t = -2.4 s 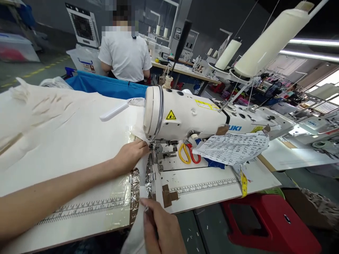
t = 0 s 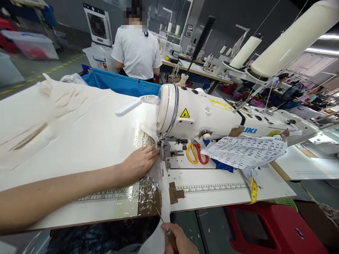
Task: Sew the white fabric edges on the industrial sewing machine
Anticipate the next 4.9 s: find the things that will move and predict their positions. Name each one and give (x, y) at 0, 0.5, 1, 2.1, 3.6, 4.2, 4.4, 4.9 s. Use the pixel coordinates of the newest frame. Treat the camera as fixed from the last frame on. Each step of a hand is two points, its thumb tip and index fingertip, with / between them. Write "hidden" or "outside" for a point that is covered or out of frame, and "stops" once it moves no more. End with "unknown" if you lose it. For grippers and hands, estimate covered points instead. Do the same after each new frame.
white fabric piece: (163, 198) (163, 203) (158, 206) (153, 189) (151, 172) stops
wooden-handled awl: hidden hidden hidden (166, 182) (167, 171) (166, 167) stops
left hand: (148, 161)/(160, 155) (147, 157)/(160, 153) (150, 151)/(159, 152) (151, 153)/(159, 153) (155, 147)/(156, 150) stops

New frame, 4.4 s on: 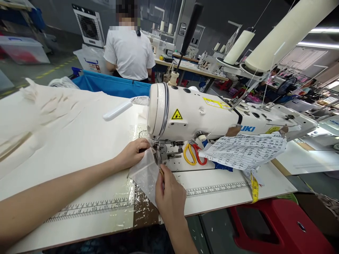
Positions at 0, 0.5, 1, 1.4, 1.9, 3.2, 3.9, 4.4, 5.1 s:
white fabric piece: (146, 176) (145, 176) (145, 176) (146, 174) (146, 177) (150, 197) (152, 194) (154, 188) (151, 178)
wooden-handled awl: (161, 172) (161, 171) (160, 170) (161, 171) (160, 171) (166, 216) (164, 205) (163, 198) (159, 183)
left hand: (153, 150)/(150, 154) (152, 150)/(150, 154) (153, 151)/(150, 154) (153, 150)/(151, 153) (153, 152)/(153, 152) (149, 167)/(156, 158) (150, 170)/(157, 157) (149, 178)/(158, 163) (149, 168)/(156, 157)
right hand: (164, 173)/(160, 165) (165, 173)/(161, 165) (163, 173)/(159, 165) (165, 174)/(160, 166) (164, 173)/(160, 165) (167, 223)/(160, 213) (166, 213)/(160, 198) (166, 205)/(159, 191) (163, 185)/(156, 178)

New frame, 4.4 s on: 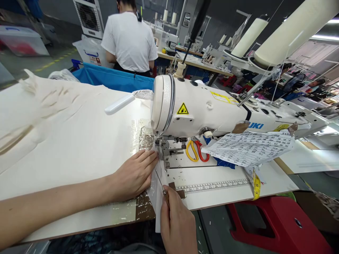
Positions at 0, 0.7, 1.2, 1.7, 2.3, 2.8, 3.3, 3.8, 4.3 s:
white fabric piece: (156, 183) (153, 174) (148, 177) (154, 169) (147, 147) (147, 142) (147, 138) (146, 133) (146, 133)
wooden-handled awl: (165, 193) (161, 179) (161, 183) (181, 191) (182, 192) (183, 194) (178, 186) (156, 179) (154, 168)
left hand: (152, 173)/(160, 159) (151, 163)/(158, 153) (149, 156)/(156, 150) (154, 171)/(159, 159) (154, 173)/(159, 160) (154, 174)/(160, 161) (155, 169)/(159, 156) (152, 163)/(156, 154) (152, 160)/(157, 151)
right hand: (168, 200)/(162, 186) (166, 181)/(159, 174) (161, 183)/(158, 175) (176, 192)/(172, 185) (177, 190)/(174, 184) (177, 192)/(175, 184) (176, 188)/(179, 176) (153, 174)/(150, 168) (152, 170)/(151, 164)

